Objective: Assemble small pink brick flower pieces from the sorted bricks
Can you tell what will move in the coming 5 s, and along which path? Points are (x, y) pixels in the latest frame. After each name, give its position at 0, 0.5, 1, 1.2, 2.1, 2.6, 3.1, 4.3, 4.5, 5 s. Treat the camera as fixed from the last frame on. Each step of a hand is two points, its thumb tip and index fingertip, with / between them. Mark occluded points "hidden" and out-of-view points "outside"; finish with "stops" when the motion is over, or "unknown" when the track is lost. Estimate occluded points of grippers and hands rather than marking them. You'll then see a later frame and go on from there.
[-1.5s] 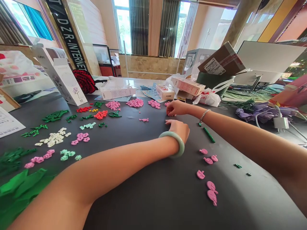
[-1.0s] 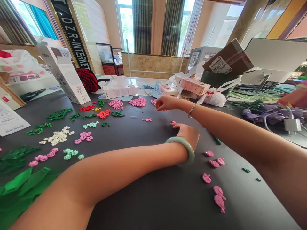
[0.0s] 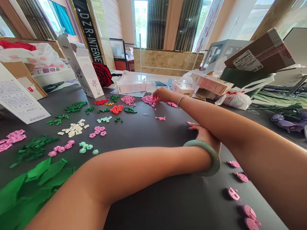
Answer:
tiny pink petal brick: hidden hidden (155, 98) (156, 95) (218, 122) (224, 127) (204, 103) (212, 101) (218, 105) (218, 109)
left hand: (207, 144)/(210, 129) (208, 151)/(209, 130) (208, 144)/(209, 129) (211, 140)/(215, 132) (212, 113)/(235, 121) (226, 126)/(240, 136) (204, 99)/(205, 110) (215, 96)/(210, 119) (222, 99)/(214, 122) (221, 102)/(214, 123)
right hand: (156, 101)/(154, 101) (157, 101)/(153, 101) (158, 101)/(155, 103) (160, 97)/(157, 99) (221, 126)/(223, 126) (224, 134)/(222, 130) (213, 136)/(213, 134) (218, 109)/(225, 109) (219, 110)/(224, 110) (214, 114)/(222, 114)

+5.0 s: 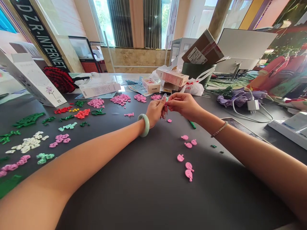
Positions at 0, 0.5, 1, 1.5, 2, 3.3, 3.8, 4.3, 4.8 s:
tiny pink petal brick: (166, 99) (166, 100) (166, 101) (166, 101) (165, 102) (154, 94) (155, 94) stops
left hand: (168, 94)/(166, 111) (169, 97)/(166, 113) (168, 95)/(166, 112) (166, 97)/(166, 111) (166, 95)/(164, 112) (154, 90)/(155, 105) (156, 91)/(156, 105) stops
right hand: (164, 104)/(170, 103) (164, 105)/(168, 104) (165, 104)/(169, 105) (164, 106)/(168, 106) (164, 107)/(168, 109) (163, 120)/(161, 122) (165, 119)/(163, 116) (173, 116)/(165, 116) (170, 122)/(168, 122)

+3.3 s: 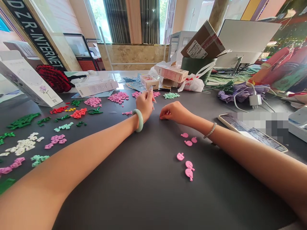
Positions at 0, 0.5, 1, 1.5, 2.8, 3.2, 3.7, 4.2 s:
small round pink brick: (168, 118) (168, 118) (168, 118) (169, 118) (165, 101) stops
tiny pink petal brick: (152, 91) (153, 91) (154, 90) (155, 91) (162, 96) (162, 98) stops
left hand: (152, 87)/(153, 102) (154, 87)/(154, 102) (154, 88)/(155, 103) (155, 89)/(156, 103) (162, 93)/(162, 104) (164, 96)/(161, 104) (163, 95)/(161, 103) (165, 97)/(161, 106)
right hand: (162, 118)/(160, 120) (164, 117)/(162, 114) (172, 114)/(164, 113) (169, 119)/(168, 119) (163, 103)/(165, 103) (162, 104)/(166, 102) (164, 104)/(169, 97) (163, 105)/(168, 100)

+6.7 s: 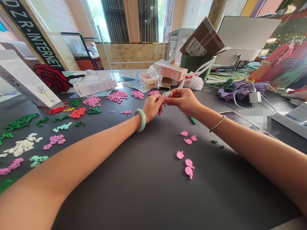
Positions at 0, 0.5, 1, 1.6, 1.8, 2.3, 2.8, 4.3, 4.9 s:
left hand: (165, 96)/(162, 105) (165, 96)/(163, 104) (167, 95)/(163, 105) (166, 97)/(163, 105) (166, 98)/(163, 105) (166, 97)/(163, 105) (167, 98)/(163, 106) (182, 113)/(171, 122) (175, 102)/(167, 113)
right hand: (162, 103)/(171, 99) (163, 101)/(171, 98) (164, 102)/(171, 99) (163, 101)/(173, 97) (165, 102)/(173, 98) (165, 100)/(173, 97) (166, 102)/(174, 98) (160, 108)/(161, 110) (129, 114)/(127, 113)

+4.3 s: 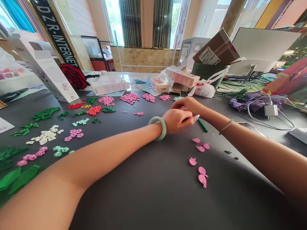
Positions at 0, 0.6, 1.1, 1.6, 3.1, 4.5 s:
small pink connector brick: (141, 114) (140, 113) hidden hidden (184, 107) (189, 105)
left hand: (196, 119)/(184, 127) (191, 108)/(181, 118) (187, 103)/(180, 114) (169, 94)/(173, 102) (180, 99)/(180, 105) (179, 101)/(181, 107)
right hand: (172, 113)/(172, 115) (140, 115)/(139, 114) unknown

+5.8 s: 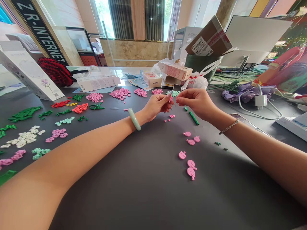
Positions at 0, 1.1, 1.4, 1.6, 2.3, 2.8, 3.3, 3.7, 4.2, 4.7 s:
left hand: (174, 93)/(172, 105) (177, 94)/(170, 106) (177, 94)/(170, 106) (178, 96)/(171, 107) (181, 101)/(171, 110) (182, 100)/(171, 110) (182, 100)/(170, 110) (183, 101)/(170, 110) (180, 95)/(170, 109) (173, 98)/(170, 108)
right hand: (174, 101)/(177, 101) (172, 100)/(177, 100) (173, 102)/(176, 100) (173, 102)/(175, 100) (171, 105)/(175, 102) (171, 104)/(173, 106) (170, 103)/(173, 107) (169, 104)/(173, 108) (169, 103)/(174, 107) (171, 102)/(173, 104)

